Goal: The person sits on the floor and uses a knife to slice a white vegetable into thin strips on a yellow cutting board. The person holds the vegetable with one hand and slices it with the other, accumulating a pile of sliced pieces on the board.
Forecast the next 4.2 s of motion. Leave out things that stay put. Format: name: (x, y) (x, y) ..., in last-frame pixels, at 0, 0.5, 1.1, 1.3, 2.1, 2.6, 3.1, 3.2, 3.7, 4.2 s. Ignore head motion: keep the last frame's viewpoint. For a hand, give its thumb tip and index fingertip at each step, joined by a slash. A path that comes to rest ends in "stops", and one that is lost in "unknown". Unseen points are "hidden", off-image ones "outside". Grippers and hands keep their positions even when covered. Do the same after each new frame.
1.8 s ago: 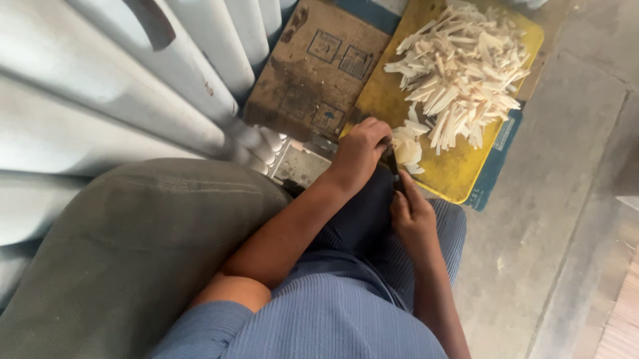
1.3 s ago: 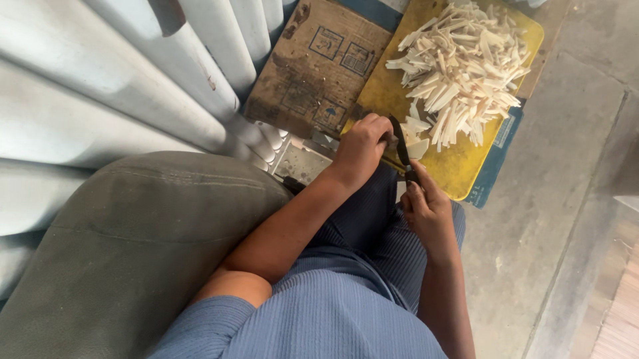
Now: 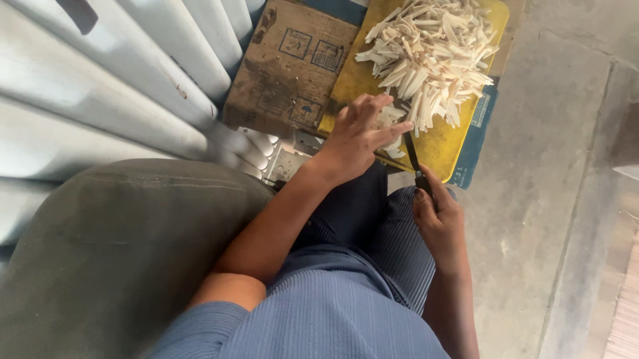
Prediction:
black-handled knife: (415, 165) (408, 172) (396, 151) (407, 135) (415, 115) (427, 152) (410, 165) (413, 168) (427, 170) (421, 172)
white vegetable chunk: hidden (384, 136) (381, 138) (384, 136) (377, 125) (371, 126) (357, 91) (362, 86) (357, 82) (357, 82)
left hand: (373, 139)/(409, 125) (366, 150)/(399, 113) (375, 151)/(390, 111) (374, 149)/(386, 112) (369, 144)/(391, 115) (372, 135)/(374, 118) (360, 103)/(358, 77) (364, 97)/(361, 69) (381, 143)/(397, 136) (385, 141)/(389, 134)
right hand: (419, 193)/(420, 167) (409, 202)/(414, 177) (395, 175)/(400, 152) (395, 156)/(406, 143) (398, 142)/(409, 131) (411, 179)/(418, 169) (402, 194)/(412, 177) (404, 194)/(416, 178) (418, 195)/(425, 179) (413, 199)/(424, 181)

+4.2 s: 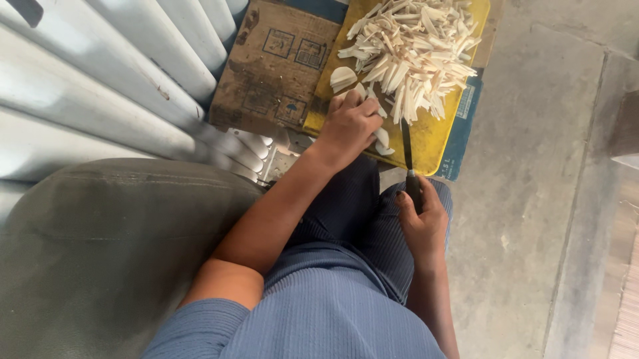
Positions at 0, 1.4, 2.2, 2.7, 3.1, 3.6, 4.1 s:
black-handled knife: (409, 166) (418, 178) (424, 178) (418, 174) (417, 170) (419, 173) (414, 176)
thin white vegetable slice: (382, 143) (396, 143) hidden hidden hidden (410, 137) (407, 138)
left hand: (373, 136)/(377, 128) (394, 144)/(395, 140) (395, 144)/(408, 138) (395, 146)/(406, 142) stops
right hand: (402, 193)/(414, 175) (409, 204)/(420, 186) (421, 205)/(430, 181) (418, 202)/(425, 177) (418, 195)/(424, 171) (421, 199)/(427, 175) (417, 207)/(423, 182)

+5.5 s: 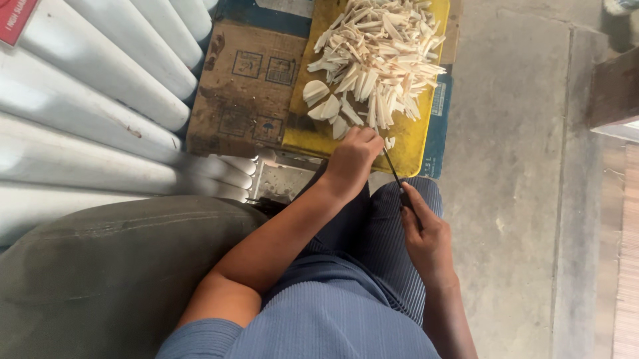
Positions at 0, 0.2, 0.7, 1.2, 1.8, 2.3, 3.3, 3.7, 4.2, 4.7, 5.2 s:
small white vegetable slices: (340, 127) (340, 127) (340, 127) (340, 127) (340, 127) (340, 127) (360, 148) hidden hidden hidden (371, 148)
left hand: (371, 151)/(380, 148) (373, 153)/(383, 148) (371, 149)/(377, 146) (366, 147)/(375, 139) (369, 153)/(376, 149) (345, 135)/(333, 116) (359, 157)/(356, 137) (365, 158)/(362, 138) (361, 141)/(365, 134) (359, 140)/(362, 131) (369, 160)/(372, 141)
right hand: (405, 210)/(408, 184) (401, 205)/(403, 180) (405, 209)/(406, 182) (401, 204)/(401, 180) (402, 208)/(401, 184) (397, 207)/(396, 181) (398, 206)/(400, 180) (392, 208)/(395, 181) (393, 208)/(394, 182) (396, 205)/(397, 178) (401, 201)/(403, 176)

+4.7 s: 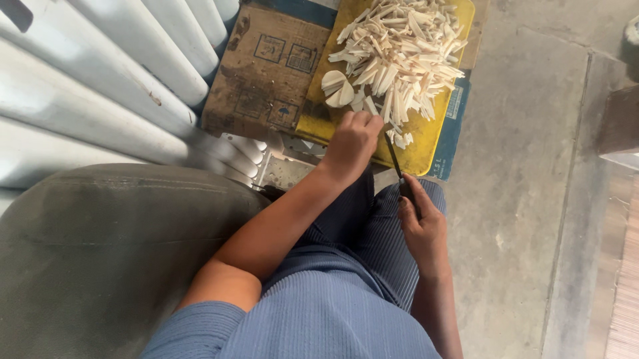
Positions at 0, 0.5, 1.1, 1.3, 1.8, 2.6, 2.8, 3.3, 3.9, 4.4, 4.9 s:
left hand: (373, 134)/(377, 125) (380, 154)/(386, 135) (383, 146)/(387, 139) (379, 150)/(388, 143) (382, 148)/(385, 148) (379, 149)/(384, 148) (383, 145)/(382, 146) stops

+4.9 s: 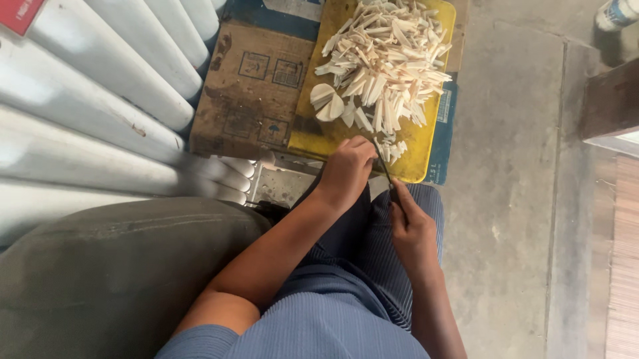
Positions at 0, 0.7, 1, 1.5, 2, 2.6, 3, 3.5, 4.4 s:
left hand: (371, 159)/(374, 156) (371, 159)/(372, 155) (368, 159)/(370, 154) (368, 161)/(371, 155) (365, 163)/(371, 157) (363, 144)/(366, 134) (345, 122)/(343, 101) (347, 138)/(345, 130) (327, 105)/(334, 93)

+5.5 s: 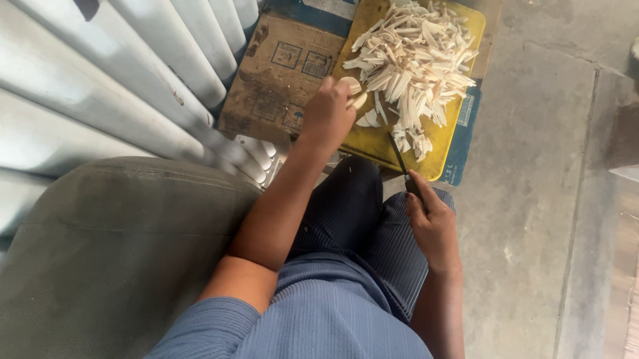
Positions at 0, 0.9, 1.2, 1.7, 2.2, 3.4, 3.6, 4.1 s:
black-handled knife: (403, 170) (403, 163) (396, 160) (398, 158) (394, 160) (391, 158) stops
stack of white vegetable slices: (357, 101) (376, 126) (376, 126) (368, 125) (370, 127) hidden hidden hidden
left hand: (349, 108)/(347, 98) (375, 142)/(369, 122) (372, 141)/(372, 122) (362, 131)/(360, 123) (368, 138)/(364, 122) (368, 129)/(371, 129) stops
right hand: (409, 197)/(411, 172) (405, 189)/(411, 165) (399, 183)/(404, 160) (401, 183)/(407, 160) (395, 185)/(402, 161) (393, 182)/(399, 158) stops

